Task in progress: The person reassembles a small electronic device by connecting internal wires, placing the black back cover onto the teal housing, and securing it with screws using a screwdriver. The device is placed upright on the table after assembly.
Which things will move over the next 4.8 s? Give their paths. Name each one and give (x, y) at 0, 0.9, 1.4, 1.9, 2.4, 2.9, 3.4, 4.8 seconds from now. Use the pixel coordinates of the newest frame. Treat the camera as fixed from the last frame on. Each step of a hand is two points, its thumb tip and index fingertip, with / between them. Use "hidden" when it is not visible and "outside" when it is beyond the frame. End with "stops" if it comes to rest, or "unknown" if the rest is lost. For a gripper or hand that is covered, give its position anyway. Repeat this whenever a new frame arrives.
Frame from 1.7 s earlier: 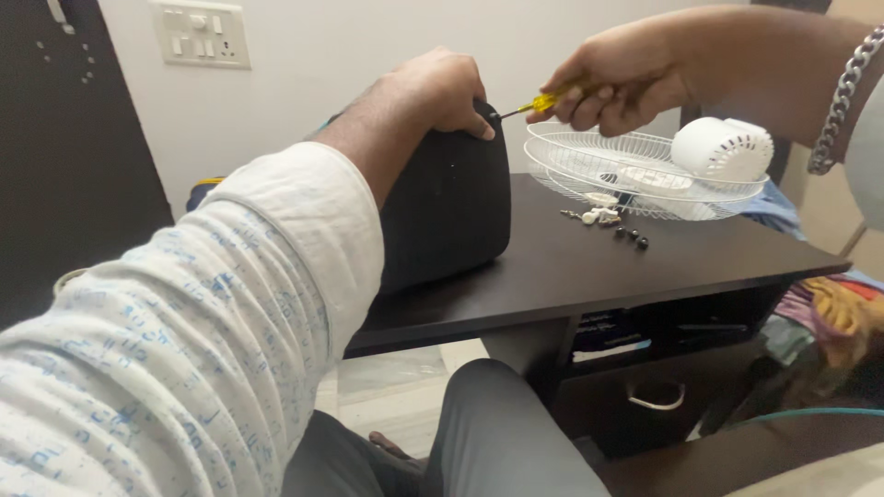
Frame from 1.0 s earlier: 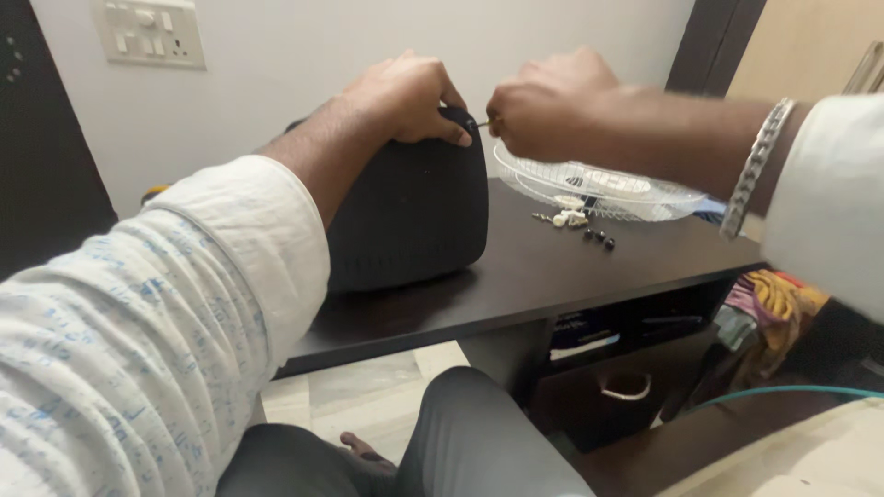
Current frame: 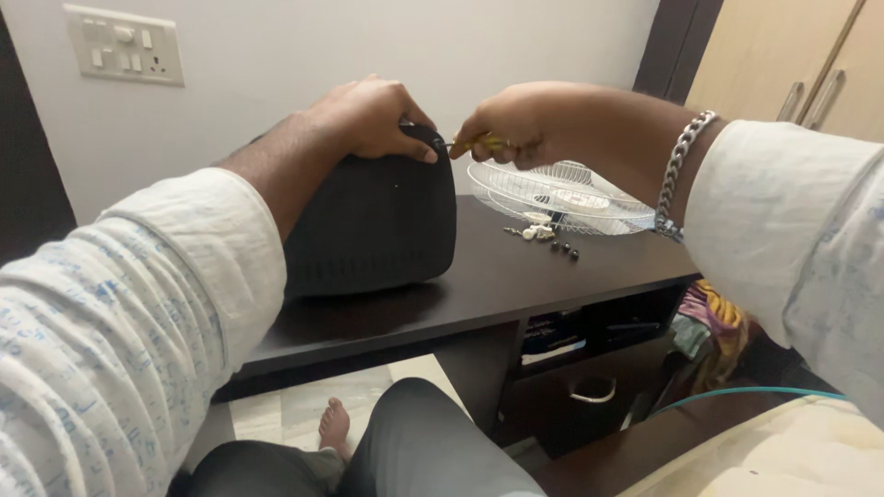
yellow-handled screwdriver: (481, 142) (476, 112) (458, 143) (447, 152) (433, 146) (453, 146) (449, 142) (448, 134)
device housing with black cover: (363, 214) (345, 209) stops
left hand: (433, 165)/(433, 132) (416, 151)/(421, 128) (420, 152)/(414, 128) (420, 157)/(414, 134) (417, 153)/(416, 134) (415, 143)/(416, 134) (413, 140)/(416, 138) (419, 151)/(420, 134)
right hand: (461, 143)/(470, 162) (479, 121)/(479, 116) (452, 144)/(452, 148) (451, 146)/(440, 167) (456, 157)/(463, 166) (433, 127)/(432, 150) (451, 131)/(427, 157) (457, 146)/(450, 135)

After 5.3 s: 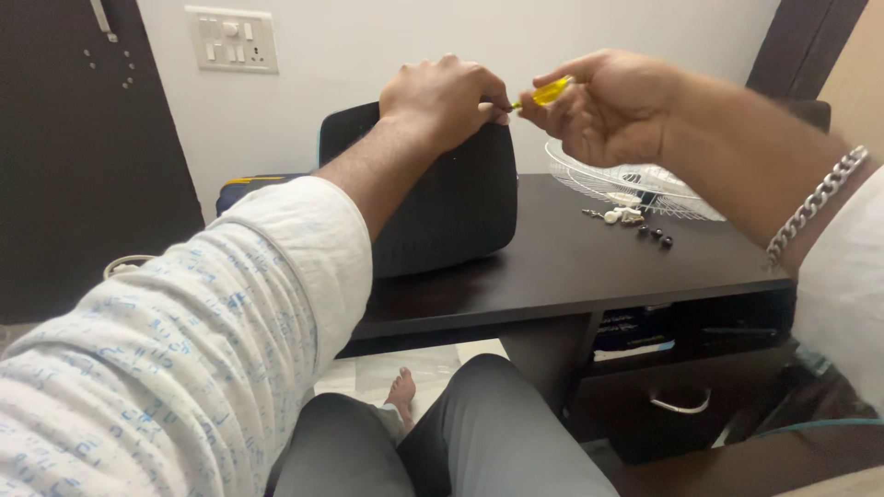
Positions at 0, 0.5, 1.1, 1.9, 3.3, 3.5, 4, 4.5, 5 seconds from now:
yellow-handled screwdriver: (541, 95) (527, 108) (530, 98) (571, 56) (536, 83) stops
device housing with black cover: (424, 189) (425, 191) (423, 185) (410, 181) (412, 173) stops
left hand: (499, 118)/(498, 110) (507, 122)/(504, 110) (499, 121)/(499, 100) (486, 117)/(485, 90) (480, 122)/(477, 80) stops
right hand: (544, 78)/(522, 105) (550, 120)/(533, 108) (529, 111)/(534, 100) (553, 79)/(563, 96) (501, 115)/(528, 109) (504, 105)/(527, 104) (500, 103)/(522, 110) (500, 110)/(530, 110) (501, 111)/(532, 118)

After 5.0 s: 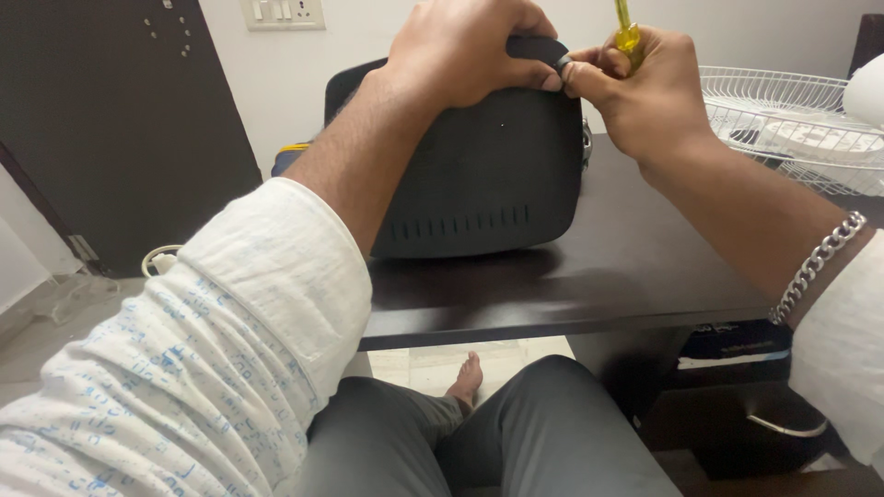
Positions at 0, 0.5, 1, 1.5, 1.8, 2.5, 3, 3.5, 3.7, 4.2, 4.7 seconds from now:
yellow-handled screwdriver: (627, 34) (623, 29) (625, 27) (628, 28) (626, 34) (637, 60) (638, 41) (645, 41) (641, 40) (632, 37) (637, 43)
left hand: (548, 84)/(540, 31) (549, 84)/(546, 38) (558, 81)/(558, 51) (557, 76)/(553, 55) (557, 74)/(555, 51) (557, 76)/(561, 44) (560, 72)/(562, 42) (555, 72)/(557, 44) (558, 73)/(560, 47) (561, 76)/(568, 37) (558, 71)/(565, 36)
right hand: (571, 72)/(613, 80) (571, 67)/(606, 72) (568, 68)/(596, 71) (568, 65)/(594, 71) (572, 57)/(576, 72) (581, 74)/(586, 84) (572, 60)/(608, 77) (580, 59)/(619, 80) (574, 63)/(616, 81) (579, 68)/(609, 82) (580, 75)/(614, 91)

